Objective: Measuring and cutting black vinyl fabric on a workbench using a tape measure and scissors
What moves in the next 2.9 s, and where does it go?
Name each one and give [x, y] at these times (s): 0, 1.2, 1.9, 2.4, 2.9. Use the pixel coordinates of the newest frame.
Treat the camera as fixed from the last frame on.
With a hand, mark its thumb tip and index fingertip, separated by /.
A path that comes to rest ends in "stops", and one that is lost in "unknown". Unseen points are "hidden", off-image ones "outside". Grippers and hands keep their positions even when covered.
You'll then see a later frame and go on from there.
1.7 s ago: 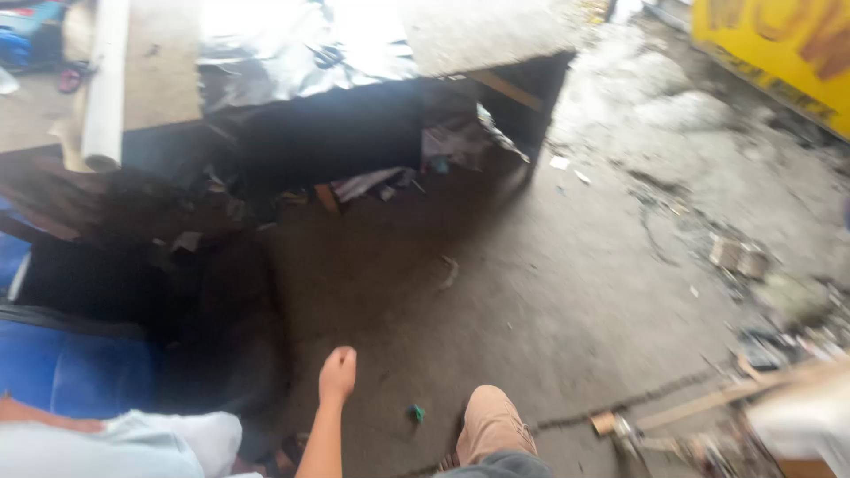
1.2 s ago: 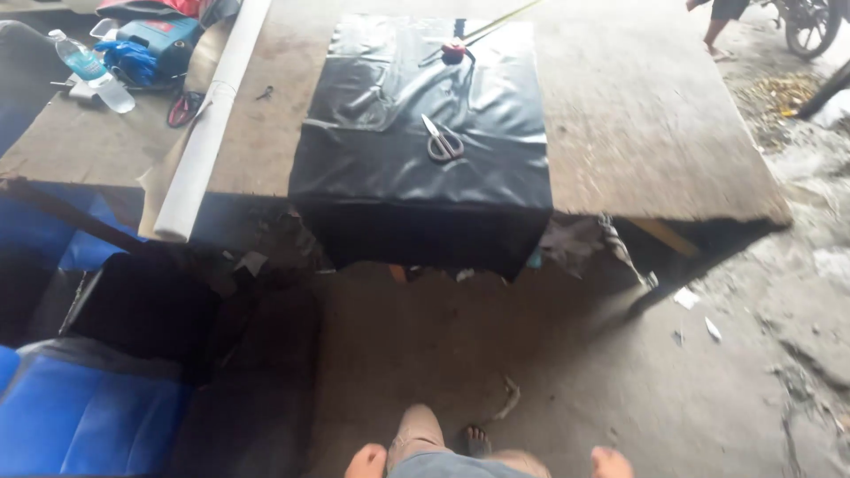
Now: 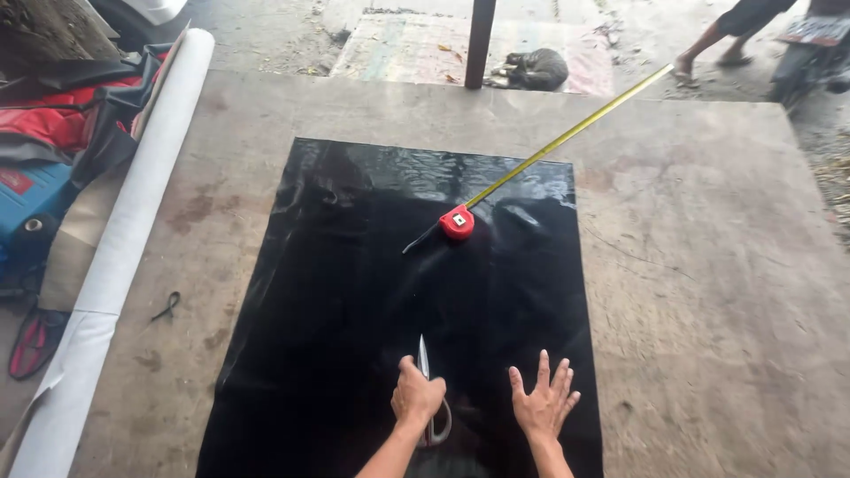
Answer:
black vinyl sheet: [414, 319] [414, 319] [414, 319] [414, 319] [455, 276]
red tape measure with yellow blade: [457, 223] [450, 220] [323, 302] [222, 418] hidden
metal scissors with brown handles: [429, 389] [430, 247] [289, 334] [200, 428] hidden
left hand: [434, 378]/[415, 365] [476, 242]/[440, 213] [335, 320]/[315, 298] [234, 424]/[211, 403] unknown

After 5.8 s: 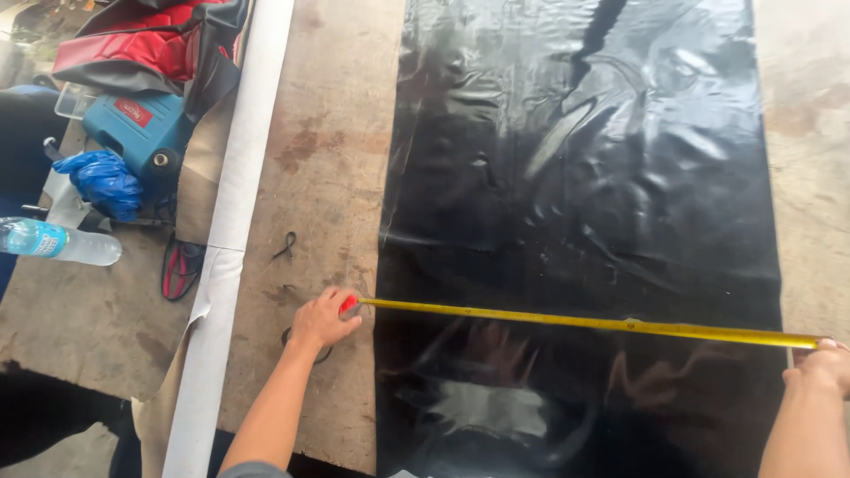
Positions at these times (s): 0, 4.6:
black vinyl sheet: [578, 246] [718, 262]
red tape measure with yellow blade: [347, 307] [537, 276]
metal scissors with brown handles: [323, 332] [536, 285]
left hand: [359, 318]/[352, 297] [551, 291]/[543, 266]
right hand: [829, 338]/[834, 333] outside

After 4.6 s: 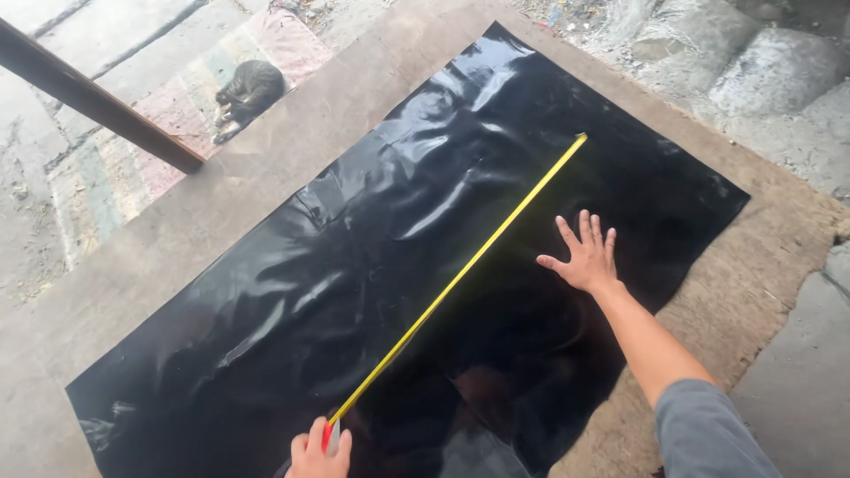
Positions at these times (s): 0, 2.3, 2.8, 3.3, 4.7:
red tape measure with yellow blade: [325, 437] hidden [263, 416] stops
metal scissors with brown handles: [332, 445] hidden [270, 414] [271, 435] outside
right hand: [538, 257]/[559, 218] [553, 153]/[553, 158] [553, 152]/[561, 153] [575, 158]/[566, 155] outside

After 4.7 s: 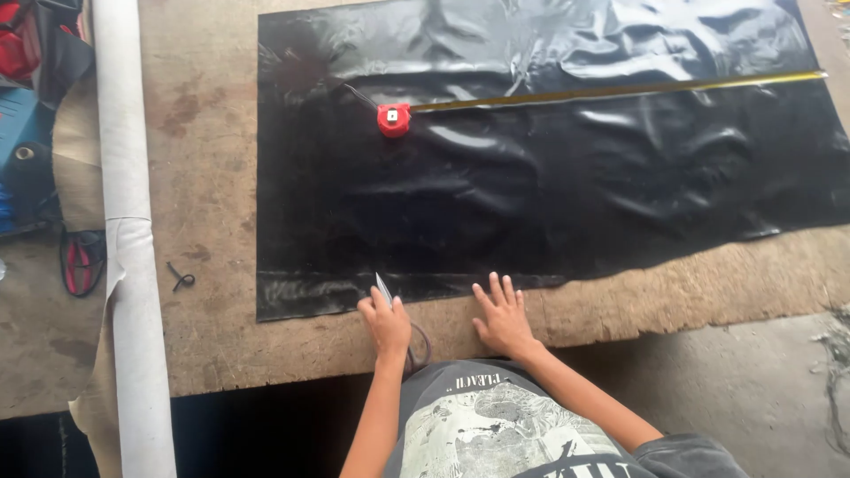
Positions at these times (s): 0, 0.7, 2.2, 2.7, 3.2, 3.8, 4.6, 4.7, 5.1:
black vinyl sheet: [538, 146] [538, 146] [538, 146] [538, 146] [529, 136] [523, 128] [525, 144] stops
metal scissors with brown handles: [397, 319] [398, 309] [462, 339] [447, 330] [446, 332] [439, 327] stops
left hand: [396, 300]/[375, 288] [422, 334]/[390, 334] [480, 358]/[475, 350] [466, 352]/[461, 345] [463, 355]/[459, 348] [456, 355]/[454, 348] stops
right hand: [476, 322]/[475, 286] [478, 335]/[480, 298] [482, 331]/[483, 297] [480, 318]/[485, 294] [451, 293]/[450, 300] [439, 291]/[446, 303] stops

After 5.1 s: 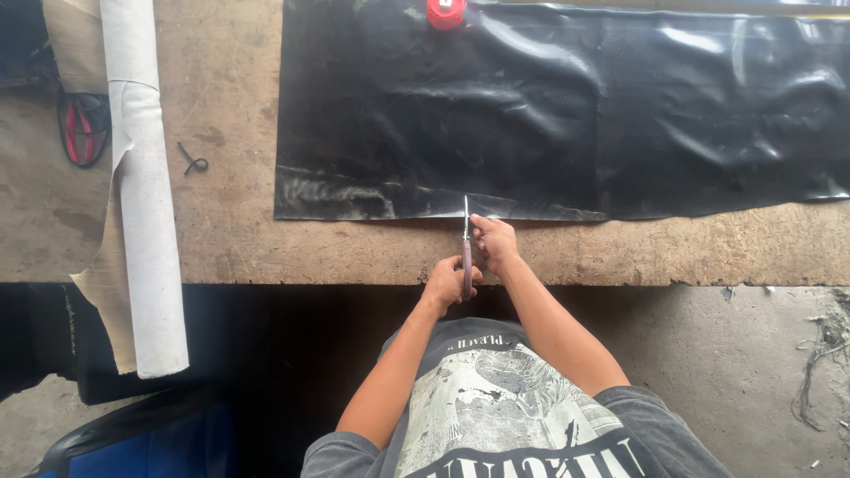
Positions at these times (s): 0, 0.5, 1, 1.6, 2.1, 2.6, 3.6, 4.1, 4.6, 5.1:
black vinyl sheet: [582, 73] [587, 62] [590, 58] [586, 62] [586, 61] [593, 49] [597, 45] [599, 44] [595, 36] [588, 39]
metal scissors with brown handles: [466, 247] [464, 246] [463, 246] [464, 244] [464, 247] [465, 228] [463, 183] [466, 167] stops
left hand: [482, 277]/[477, 268] [479, 276]/[473, 267] [478, 277]/[472, 267] [479, 274]/[475, 266] [481, 278]/[475, 267] [482, 259]/[478, 251] [479, 210]/[477, 203] [482, 197]/[478, 188] [478, 195]/[475, 186] [478, 190]/[475, 189]

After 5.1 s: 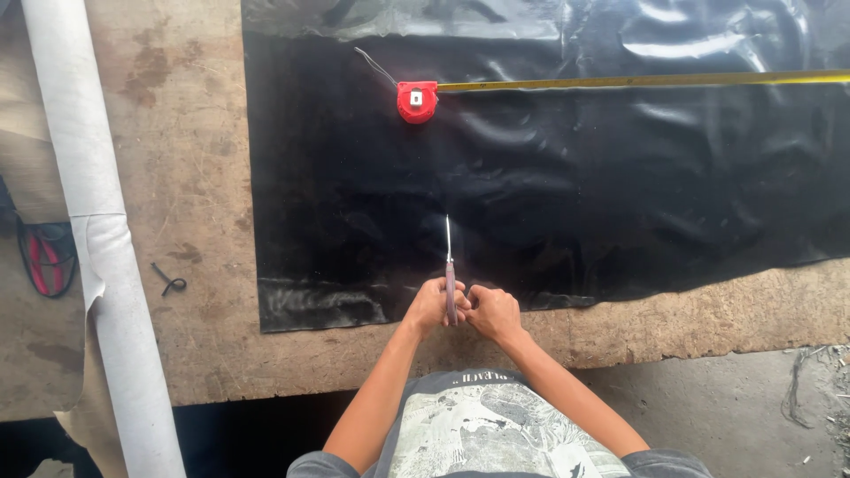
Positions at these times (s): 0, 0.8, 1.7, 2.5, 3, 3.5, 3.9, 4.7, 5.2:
black vinyl sheet: [564, 133] [563, 123] [563, 109] [565, 106] [567, 107] [558, 151] stops
red tape measure with yellow blade: [417, 101] [417, 101] [417, 101] [417, 101] [417, 101] [427, 94] [398, 230] [375, 295] [375, 295]
metal scissors with brown handles: [449, 268] [451, 232] [448, 167] [445, 127] [449, 134] [432, 82] [407, 224] [444, 189] [442, 175]
left hand: [468, 300]/[465, 291] [470, 264]/[465, 252] [462, 194]/[462, 188] [459, 149]/[458, 145] [458, 161]/[466, 169] [432, 108]/[419, 80] [406, 241]/[391, 223] [462, 207]/[462, 218] [459, 189]/[461, 203]
right hand: [461, 310]/[473, 308] [453, 307]/[474, 309] [453, 306]/[479, 311] [453, 304]/[478, 310] [455, 308]/[479, 313] [441, 278]/[447, 230] [471, 328]/[464, 293] [459, 305]/[467, 267] [459, 304]/[467, 266]

